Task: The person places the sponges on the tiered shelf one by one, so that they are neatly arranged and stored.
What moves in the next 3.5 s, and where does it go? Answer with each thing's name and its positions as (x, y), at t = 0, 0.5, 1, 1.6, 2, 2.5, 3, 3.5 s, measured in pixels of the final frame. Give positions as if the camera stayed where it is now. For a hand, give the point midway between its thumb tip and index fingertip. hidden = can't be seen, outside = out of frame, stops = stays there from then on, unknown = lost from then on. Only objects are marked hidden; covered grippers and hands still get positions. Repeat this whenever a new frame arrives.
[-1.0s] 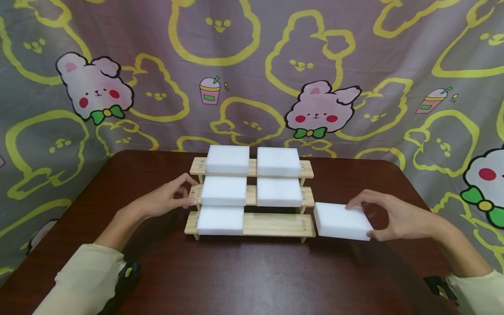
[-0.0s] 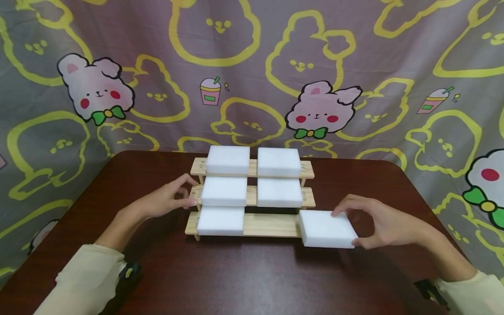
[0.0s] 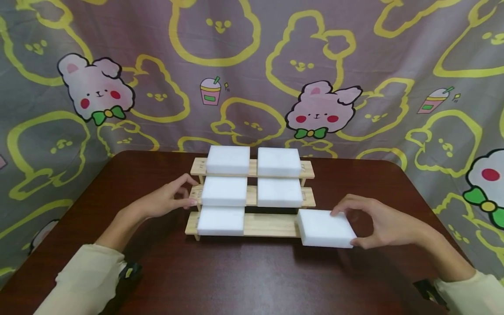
white rectangular sponge: (326, 227) (312, 228) (299, 230) (288, 228) (283, 228) (282, 229) (281, 226) (280, 223)
right hand: (341, 231) (325, 232) (312, 234) (303, 235) (299, 235) (297, 237) (297, 233) (296, 229)

